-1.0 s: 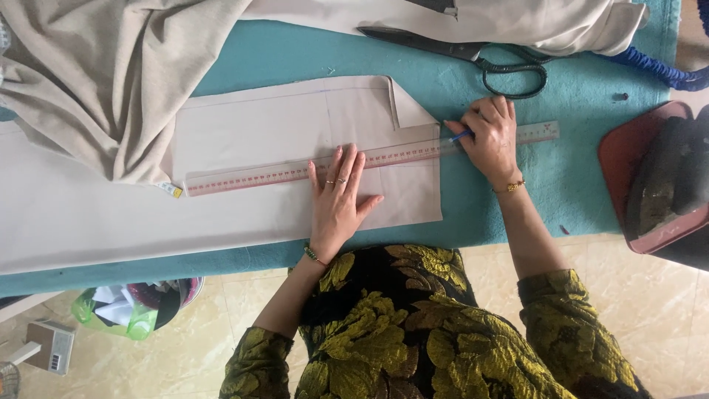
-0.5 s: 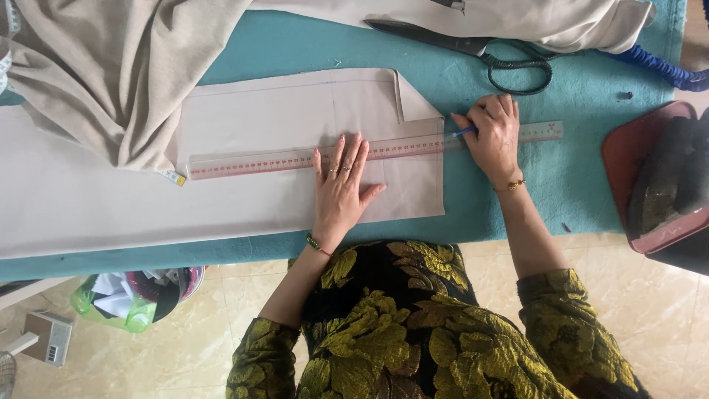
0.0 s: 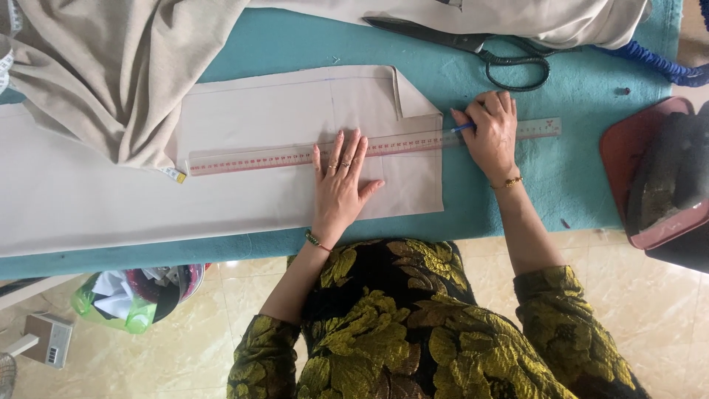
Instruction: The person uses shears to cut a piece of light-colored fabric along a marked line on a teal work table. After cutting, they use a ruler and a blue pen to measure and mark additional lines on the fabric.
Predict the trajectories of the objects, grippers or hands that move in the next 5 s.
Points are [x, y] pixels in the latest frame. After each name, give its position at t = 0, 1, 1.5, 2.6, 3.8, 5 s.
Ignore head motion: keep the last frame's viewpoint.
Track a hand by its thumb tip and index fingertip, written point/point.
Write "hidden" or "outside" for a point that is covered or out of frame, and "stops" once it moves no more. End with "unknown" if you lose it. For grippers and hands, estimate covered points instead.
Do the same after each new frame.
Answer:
blue pen: [465, 126] [411, 174] [473, 165] [449, 168] [401, 187] [479, 197]
long light-colored cut fabric piece: [218, 170] [218, 170] [218, 170] [186, 171] [194, 163] [196, 167]
left hand: [386, 182]/[367, 138] [391, 143]/[407, 139] [392, 134]/[425, 140] [385, 211]/[402, 147] [390, 146]/[396, 141] [394, 155]/[399, 148]
right hand: [452, 110]/[472, 122] [402, 170]/[409, 167] [463, 157]/[461, 159] [428, 156]/[431, 169] [398, 177]/[397, 179] [484, 180]/[474, 174]

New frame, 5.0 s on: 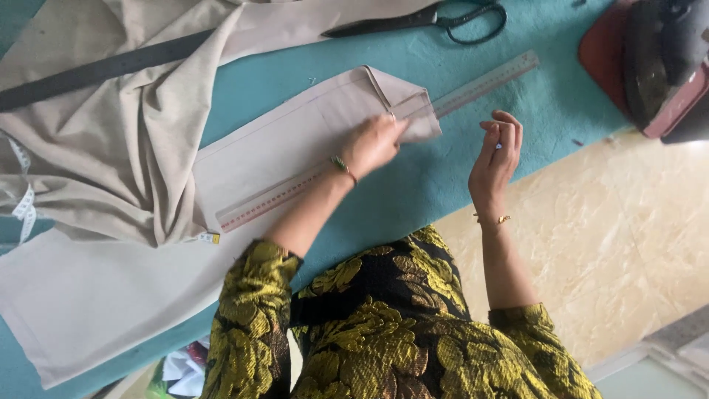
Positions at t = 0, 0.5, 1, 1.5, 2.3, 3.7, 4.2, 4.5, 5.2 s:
clear ruler with red markings: [379, 142] [377, 143] [380, 146] [372, 174] [379, 182] [369, 178] [371, 153] [411, 86] [420, 39]
blue pen: [497, 145] [483, 99] [487, 104] [450, 253] [402, 199] [482, 182] [455, 242] [567, 139] [474, 88]
long light-colored cut fabric piece: [230, 222] [227, 232] [230, 229] [230, 229] [238, 220] [230, 224] [249, 203] [247, 209] [256, 204]
left hand: [399, 142]/[401, 133] [401, 219]/[404, 200] [381, 202]/[380, 184] [389, 184]/[367, 145] [385, 185]/[362, 148] [369, 184]/[351, 153] [302, 153]/[273, 119] [241, 155]/[215, 133] [223, 161]/[210, 160]
right hand: [496, 128]/[484, 126] [436, 130]/[441, 96] [441, 137]/[454, 117] [428, 248]/[431, 248] [365, 198]/[365, 201] [463, 169]/[472, 158] [423, 229]/[437, 214] [493, 130]/[512, 128] [433, 68]/[446, 61]

